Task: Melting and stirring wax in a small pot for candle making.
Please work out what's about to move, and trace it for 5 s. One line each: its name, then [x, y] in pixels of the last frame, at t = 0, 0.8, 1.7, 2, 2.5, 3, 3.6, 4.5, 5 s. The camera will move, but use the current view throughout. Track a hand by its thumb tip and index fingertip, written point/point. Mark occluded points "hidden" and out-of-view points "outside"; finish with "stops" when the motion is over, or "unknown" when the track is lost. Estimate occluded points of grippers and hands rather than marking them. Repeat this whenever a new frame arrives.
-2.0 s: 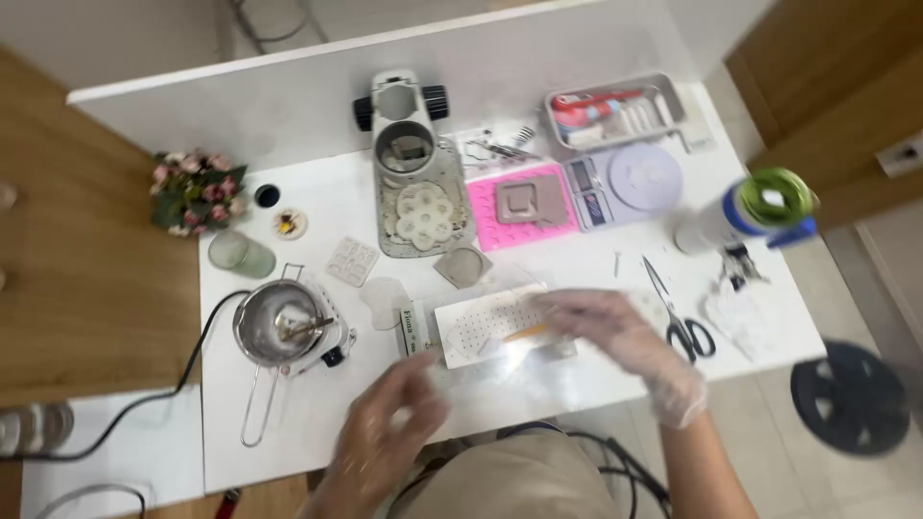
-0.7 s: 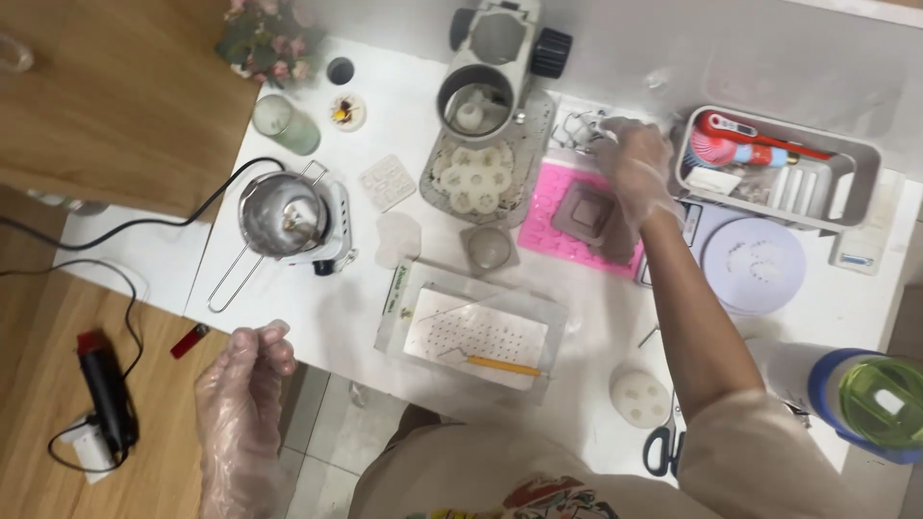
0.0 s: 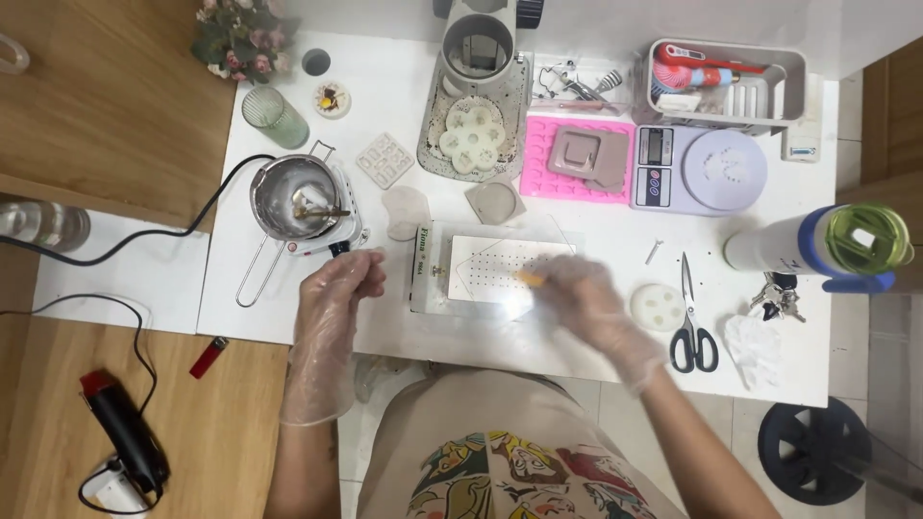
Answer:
yellow-handled craft tool: [532, 278] hidden hidden [542, 113] stops
left hand: [365, 254]/[379, 256] [248, 376]/[266, 371] [277, 343]/[300, 336] [220, 437]/[248, 429] [217, 466]/[243, 460] [247, 460]/[269, 456] [253, 452]/[273, 448] [226, 451]/[252, 445] [233, 440]/[256, 437]
right hand: [535, 286]/[527, 273] [567, 110]/[573, 104] [469, 398]/[479, 388] [420, 422]/[439, 415] [410, 389]/[417, 383] [441, 386]/[442, 384] [422, 377]/[428, 377] [427, 375]/[430, 367] [411, 408]/[416, 414]

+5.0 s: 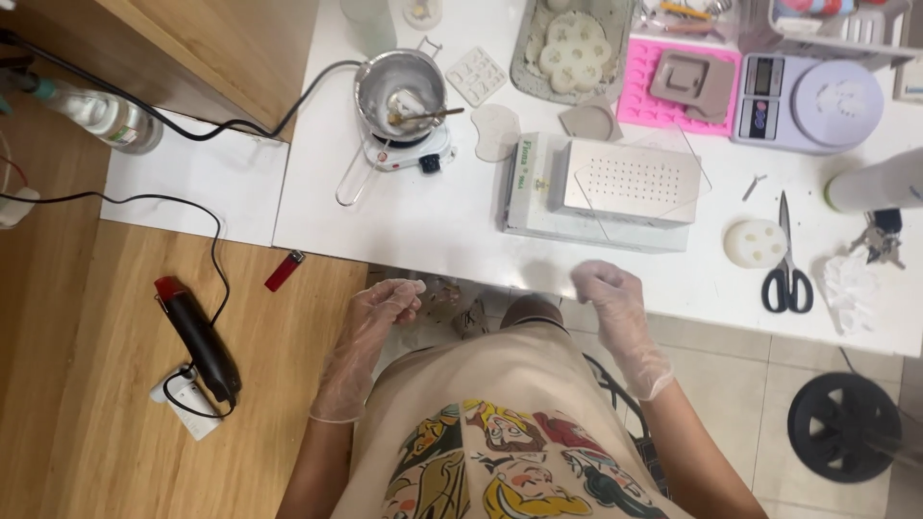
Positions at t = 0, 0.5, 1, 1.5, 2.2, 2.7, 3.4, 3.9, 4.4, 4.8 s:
gold stirring spoon: [427, 115] [427, 115] [427, 115] [423, 74] [418, 72] [422, 77] [422, 92] [436, 79] [435, 86] [436, 63]
left hand: [409, 285]/[422, 292] [346, 310]/[361, 306] [327, 285]/[342, 284] [361, 216]/[372, 222] [362, 155]/[343, 134] [374, 161]/[347, 136] [386, 171]/[370, 145] [381, 177]/[354, 143] stops
right hand: [579, 276]/[581, 284] [428, 77]/[408, 72] [451, 78]/[486, 93] [437, 61]/[441, 62] [430, 55]/[424, 52] [431, 66]/[427, 65] [434, 81]/[425, 77] [460, 57]/[456, 68] [473, 55]/[467, 66] [457, 55]/[454, 56]

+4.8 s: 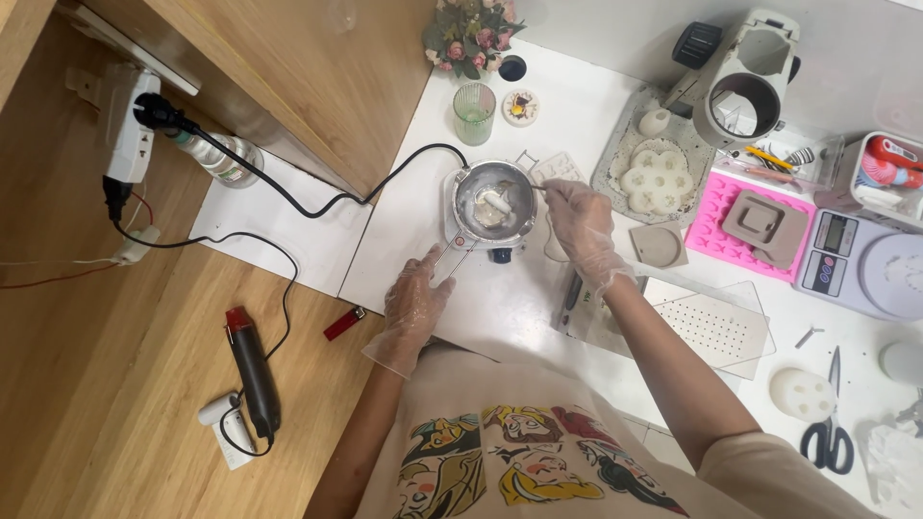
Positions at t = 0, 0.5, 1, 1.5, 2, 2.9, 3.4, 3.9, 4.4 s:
gold stirring spoon: [522, 187] [511, 215] [527, 204] [520, 219] [525, 195] [505, 218] [501, 215] stops
right hand: [547, 194]/[543, 191] [554, 204]/[548, 209] [559, 201]/[550, 204] [549, 211]/[542, 218] [561, 203]/[552, 199] [540, 211]/[533, 215] [533, 212]/[525, 215] [533, 220]/[532, 221] [534, 223]/[521, 222]

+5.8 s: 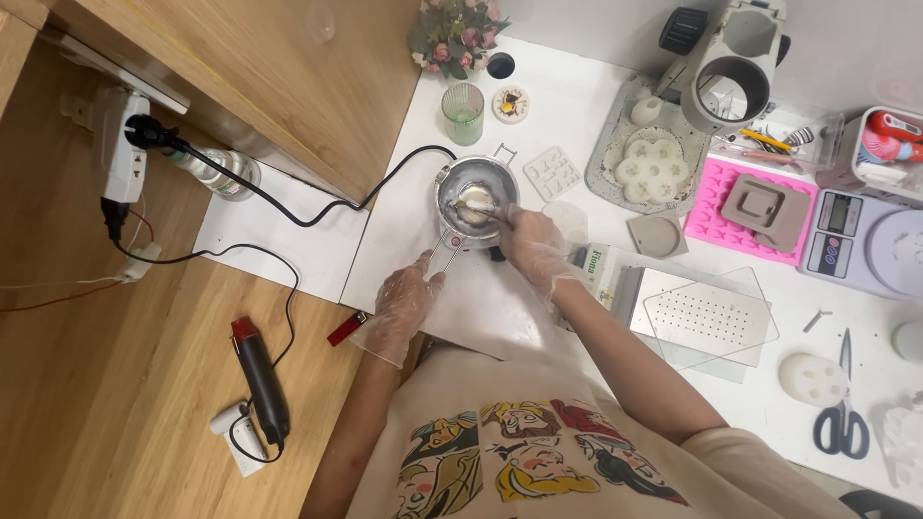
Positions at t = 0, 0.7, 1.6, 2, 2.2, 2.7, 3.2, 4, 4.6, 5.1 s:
gold stirring spoon: [483, 211] [483, 205] [501, 209] [497, 201] [502, 202] [500, 202] [498, 204] [503, 192] stops
left hand: [441, 276]/[424, 254] [442, 276]/[424, 254] [438, 278]/[419, 259] [428, 283]/[410, 265] [423, 284]/[407, 268] [419, 286]/[404, 271] [424, 287]/[408, 270] [424, 283]/[399, 261] [454, 255]/[436, 236] [452, 254]/[436, 236]
right hand: [499, 221]/[505, 220] [496, 216]/[504, 215] [532, 210]/[525, 208] [513, 205]/[504, 201] [530, 192]/[518, 192] [521, 203]/[512, 199] [515, 204]/[512, 202] [517, 189]/[516, 180] [515, 168]/[522, 167] [518, 152]/[525, 164]

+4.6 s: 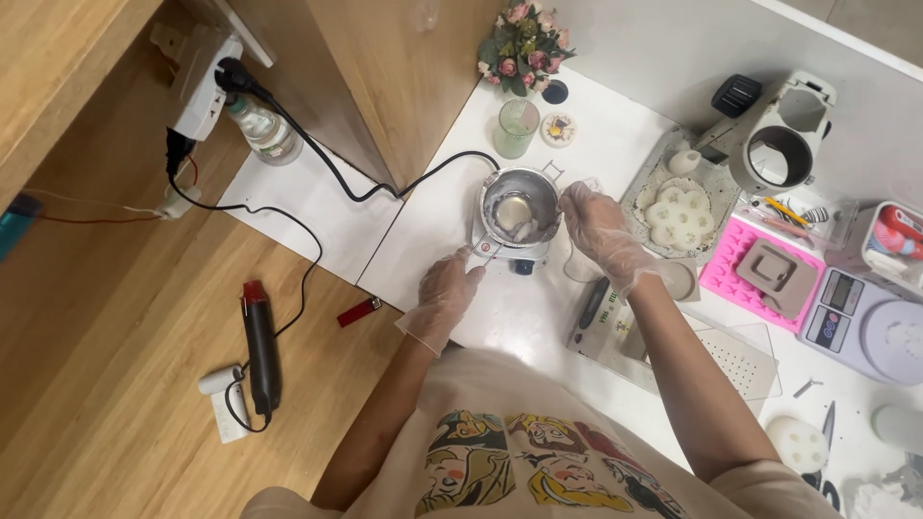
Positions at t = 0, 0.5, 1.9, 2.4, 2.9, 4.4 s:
gold stirring spoon: [548, 221] [547, 218] [550, 215] [553, 226] [548, 241] [538, 209]
left hand: [481, 271]/[464, 248] [479, 270]/[464, 248] [475, 269]/[460, 244] [475, 268]/[462, 243] [475, 272]/[461, 248] [425, 305]/[407, 294]
right hand: [563, 200]/[568, 200] [569, 186]/[570, 198] [573, 178]/[567, 197] [580, 205]/[572, 217] [573, 224]/[560, 230] [575, 216]/[599, 179]

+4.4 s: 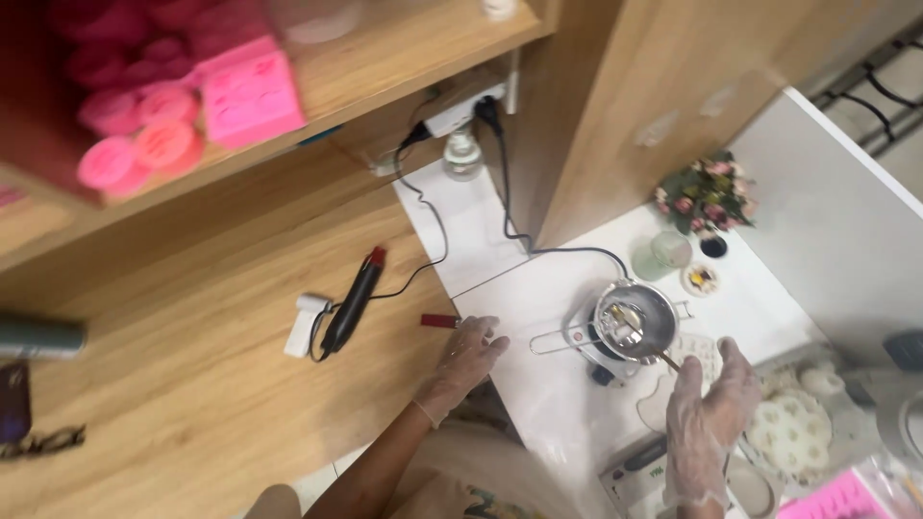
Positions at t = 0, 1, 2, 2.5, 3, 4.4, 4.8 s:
black and red heat gun: [353, 301] [353, 301] [353, 301] [363, 270] [341, 245] [239, 387] [316, 384]
left hand: [506, 341]/[495, 324] [414, 127]/[419, 123] [377, 234]/[379, 236] [360, 310]/[330, 283] [319, 299]/[330, 272] [169, 481]/[154, 480] [165, 504]/[168, 478]
right hand: [688, 357]/[729, 343] [448, 104]/[440, 109] [437, 119]/[430, 125] [438, 348]/[432, 345] [350, 312]/[344, 270] [256, 339]/[302, 332] [213, 345]/[258, 346]

